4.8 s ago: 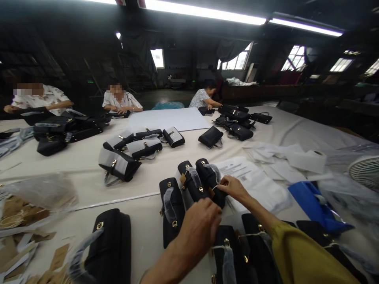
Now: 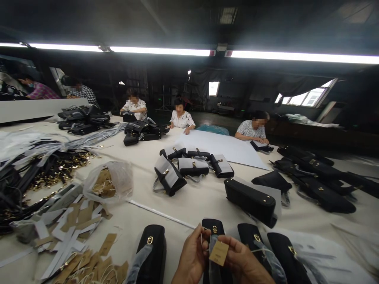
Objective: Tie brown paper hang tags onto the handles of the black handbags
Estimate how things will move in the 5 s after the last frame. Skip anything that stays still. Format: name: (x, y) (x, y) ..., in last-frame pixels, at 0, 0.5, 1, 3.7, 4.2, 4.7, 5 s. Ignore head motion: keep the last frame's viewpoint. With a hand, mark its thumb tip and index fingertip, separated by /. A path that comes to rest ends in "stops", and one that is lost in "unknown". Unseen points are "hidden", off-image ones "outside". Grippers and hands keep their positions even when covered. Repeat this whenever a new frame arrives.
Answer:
black handbag with wrapped handle: (213, 251) (213, 251) (215, 260) (227, 263) (232, 268) stops
black handbag with white protective sheet: (252, 202) (252, 202) (252, 202) (247, 215) (229, 201) (205, 183) outside
brown paper hang tag: (219, 252) (211, 230) (213, 234) (211, 253) stops
right hand: (221, 248)/(218, 241) (215, 235)/(215, 243) (213, 239)/(214, 246) (249, 196)/(253, 205) unknown

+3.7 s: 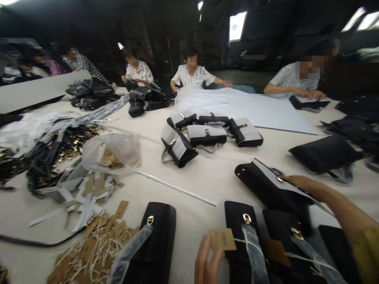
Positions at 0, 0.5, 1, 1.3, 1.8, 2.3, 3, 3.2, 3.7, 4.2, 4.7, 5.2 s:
black handbag with white protective sheet: (278, 193) (256, 181) (218, 159) outside outside outside stops

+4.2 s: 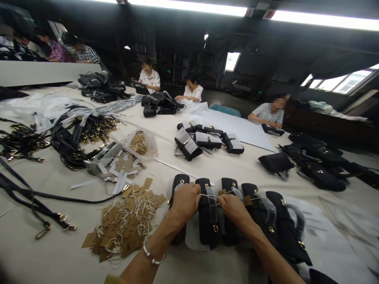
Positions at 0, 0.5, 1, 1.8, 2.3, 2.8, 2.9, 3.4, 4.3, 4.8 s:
black handbag with white protective sheet: (207, 213) (207, 213) (207, 213) (207, 213) (215, 214) (211, 217) (212, 215) (200, 220) (173, 184) (173, 184)
brown paper hang tag: hidden hidden hidden (211, 179) (205, 172) (204, 180) stops
brown paper hang tag: hidden hidden hidden hidden hidden hidden hidden hidden (121, 267) (137, 215)
left hand: (200, 196)/(201, 199) (207, 193)/(207, 194) (206, 191)/(204, 188) (208, 178)/(210, 179) (203, 172)/(203, 172) (187, 186)/(190, 177) (155, 204)/(159, 200) (141, 251)/(143, 249) (139, 225)/(137, 231) (142, 205)/(139, 214)
right hand: (218, 198)/(221, 210) (208, 200)/(209, 206) (215, 195)/(215, 201) (224, 194)/(220, 192) (212, 190)/(212, 186) (204, 188)/(206, 191) (205, 188)/(206, 189) (193, 214)/(193, 210) (129, 250)/(138, 221) (140, 228)/(143, 238)

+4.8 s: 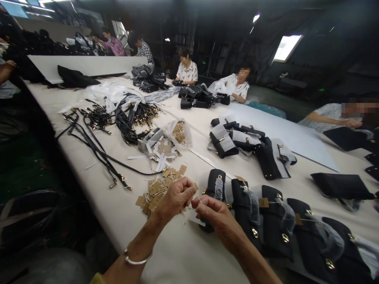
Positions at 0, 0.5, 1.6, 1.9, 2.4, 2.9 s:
brown paper hang tag: (192, 193) (190, 209) hidden hidden (230, 181) (222, 176)
left hand: (197, 186)/(191, 193) (187, 185)/(184, 193) (217, 189)/(216, 195) (206, 174)/(207, 177) (206, 171)/(207, 170) (218, 173)/(218, 166)
right hand: (199, 205)/(198, 214) (215, 216)/(210, 205) (214, 188)/(216, 197) (219, 183)/(220, 187) (227, 177)/(228, 175) (217, 172)/(217, 173)

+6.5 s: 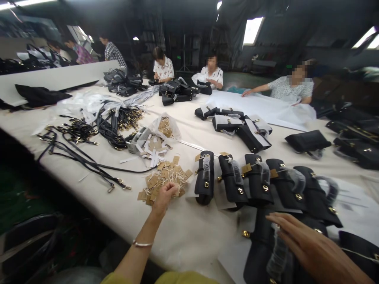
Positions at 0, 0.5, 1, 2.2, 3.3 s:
black handbag with white protective sheet: (268, 248) (289, 248) stops
brown paper hang tag: (176, 190) (186, 204) (217, 232) outside (313, 271)
left hand: (179, 186)/(176, 190) (190, 185)/(185, 189) (208, 220)/(205, 218) (268, 265)/(269, 269) (267, 205)/(263, 209)
right hand: (277, 231)/(264, 218) (188, 197)/(188, 185) (217, 228)/(216, 223) outside (302, 239)/(294, 236)

